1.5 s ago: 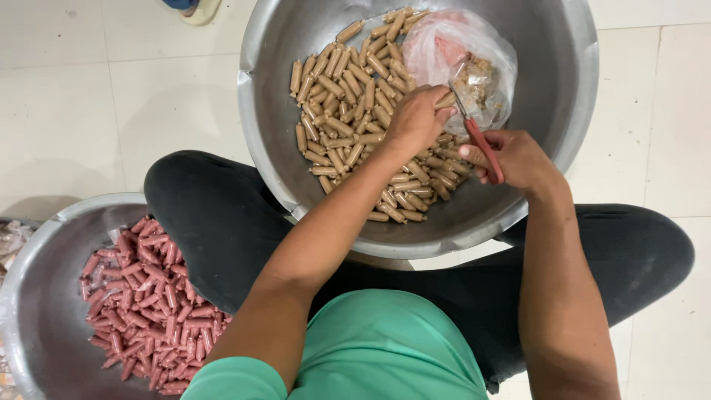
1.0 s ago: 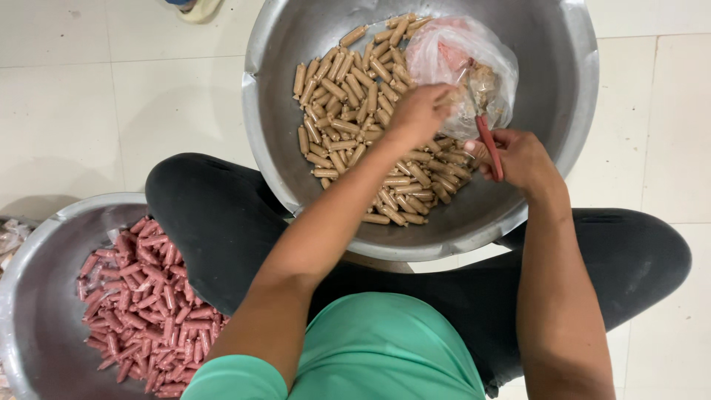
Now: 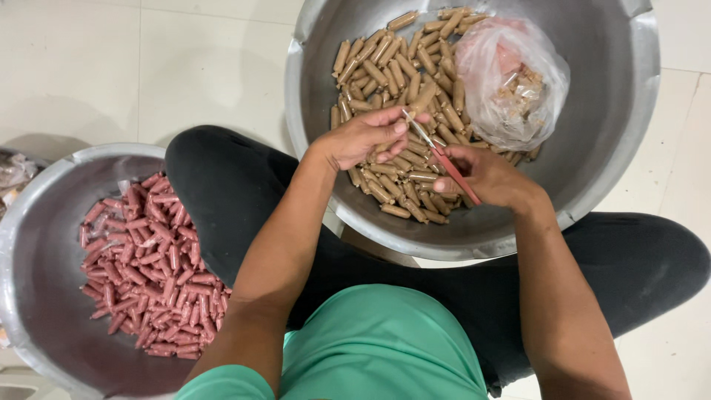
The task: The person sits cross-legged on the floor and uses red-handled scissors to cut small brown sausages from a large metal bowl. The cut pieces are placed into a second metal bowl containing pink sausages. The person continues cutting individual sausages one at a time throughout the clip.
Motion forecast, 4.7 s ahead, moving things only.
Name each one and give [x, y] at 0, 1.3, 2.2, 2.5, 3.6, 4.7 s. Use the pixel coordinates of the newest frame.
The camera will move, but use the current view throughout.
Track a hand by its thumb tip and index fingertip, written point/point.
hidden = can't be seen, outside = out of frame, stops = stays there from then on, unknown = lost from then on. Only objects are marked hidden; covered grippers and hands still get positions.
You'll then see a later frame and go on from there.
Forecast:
red-handled scissors: [442, 159] [438, 154] [463, 140] [448, 159] [458, 161] [469, 157]
string of brown sausages: [402, 117] [401, 121] [393, 92] [404, 105] [419, 126] [431, 96]
left hand: [405, 128]/[419, 124] [405, 125]/[415, 123] [388, 84]/[406, 81] [395, 117]/[407, 103] [426, 131]/[424, 140] [416, 112]/[430, 101]
right hand: [431, 187]/[435, 170] [428, 183]/[434, 167] [450, 182]/[457, 167] [434, 188]/[437, 170] [440, 188]/[447, 170] [456, 182]/[459, 173]

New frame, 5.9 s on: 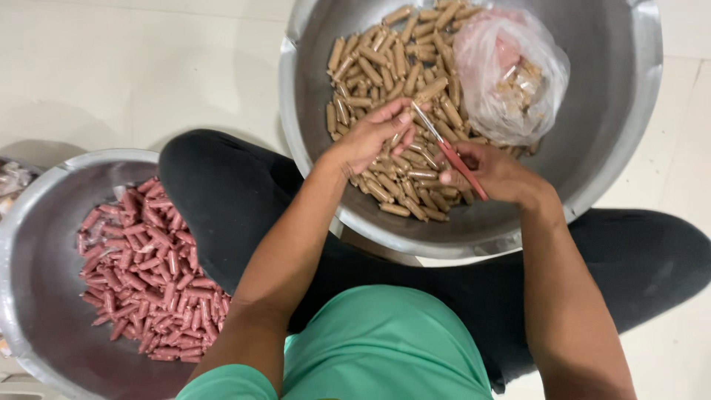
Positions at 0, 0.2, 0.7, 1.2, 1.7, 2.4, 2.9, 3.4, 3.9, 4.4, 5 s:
red-handled scissors: [449, 150] [449, 151] [445, 148] [482, 144] [529, 138] [467, 156] [465, 147] [520, 148] [537, 140] [550, 135] [567, 135]
string of brown sausages: [410, 111] [412, 117] [395, 129] [460, 117] [469, 92] [438, 120] [415, 110] [483, 110] hidden hidden hidden
left hand: [406, 117]/[417, 108] [409, 124]/[420, 116] [398, 126]/[414, 113] [459, 121]/[461, 126] [486, 76]/[492, 63] [435, 137]/[444, 129] [421, 126]/[427, 113] [490, 130]/[492, 117] [436, 149]/[426, 121] [414, 171]/[459, 151] [453, 174]/[479, 148]
right hand: [435, 176]/[442, 165] [436, 177]/[441, 162] [435, 174]/[441, 170] [465, 170]/[471, 158] [506, 158]/[516, 169] [460, 181]/[462, 171] [452, 176]/[458, 165] [501, 167]/[506, 160] [514, 159]/[527, 152] [524, 150]/[542, 157] [536, 151]/[555, 153]

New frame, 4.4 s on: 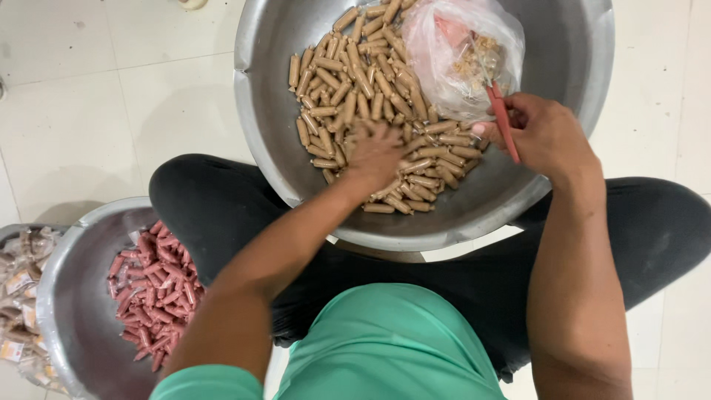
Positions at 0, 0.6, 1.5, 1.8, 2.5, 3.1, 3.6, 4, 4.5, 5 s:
red-handled scissors: [498, 106] [511, 103] [504, 101] [500, 104] [496, 109] [479, 116] [422, 139] [414, 155] [399, 154] [399, 151]
long string of brown sausages: hidden hidden [360, 161] [229, 141] [332, 120] [283, 106] [336, 110] [348, 110] [368, 121] [351, 126]
left hand: [382, 167]/[424, 138] [426, 161]/[448, 130] [365, 182]/[358, 178] [244, 145]/[234, 143] [347, 145]/[334, 99] [285, 92]/[297, 65] [337, 114]/[354, 110] [349, 116]/[358, 102] [358, 137]/[375, 122] [348, 134]/[363, 128]
right hand: [474, 127]/[497, 129] [483, 126]/[506, 123] [481, 130]/[508, 127] [476, 132]/[504, 126] [475, 138]/[507, 131] [459, 143]/[484, 132] [412, 172]/[417, 153] [406, 183]/[412, 165] [390, 183]/[392, 166] [391, 181]/[398, 169]

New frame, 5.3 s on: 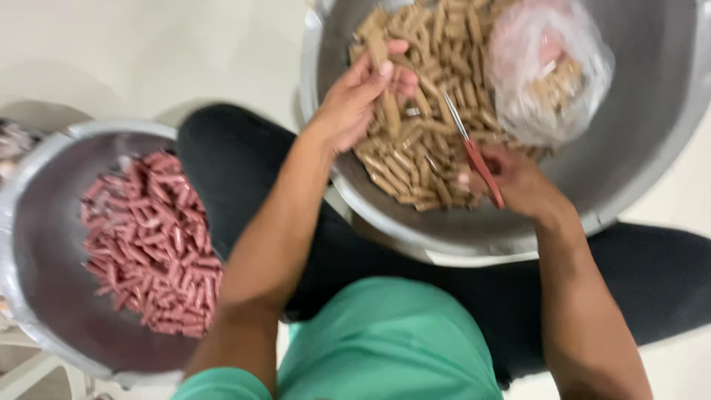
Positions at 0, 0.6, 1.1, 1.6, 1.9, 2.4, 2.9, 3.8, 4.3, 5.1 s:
red-handled scissors: [472, 151] [463, 153] [461, 151] [459, 153] [466, 144] [462, 157] [471, 142] [464, 152] [476, 145] [571, 148]
long string of brown sausages: [386, 83] [436, 114] [406, 86] [433, 113] [410, 105] [428, 94] [413, 117] [430, 100] [406, 111] [547, 100]
left hand: [399, 73]/[415, 65] [427, 119]/[442, 115] [411, 109]/[420, 103] [428, 123]/[441, 114] [406, 94]/[417, 86] [422, 106]/[437, 96] [418, 100]/[434, 85] [425, 112]/[438, 88] [408, 62]/[424, 74] [549, 110]/[550, 111]
right hand: [458, 176]/[455, 157] [447, 184]/[450, 164] [450, 183]/[459, 172] [446, 183]/[452, 165] [455, 175]/[459, 167] [450, 183]/[453, 164] [459, 173]/[456, 156] [454, 181]/[454, 169] [462, 174]/[462, 167] [547, 174]/[546, 148]

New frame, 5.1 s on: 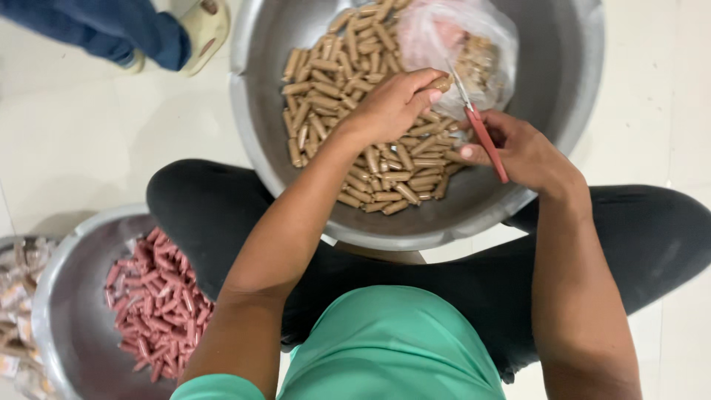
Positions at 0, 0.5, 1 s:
red-handled scissors: [475, 120] [507, 116] [495, 122]
long string of brown sausages: [435, 86] [477, 82] [390, 95]
left hand: [439, 94]/[445, 93] [477, 87]/[472, 98] [405, 96]/[408, 108]
right hand: [460, 150]/[460, 126] [490, 145]/[490, 137] [477, 145]/[480, 133]

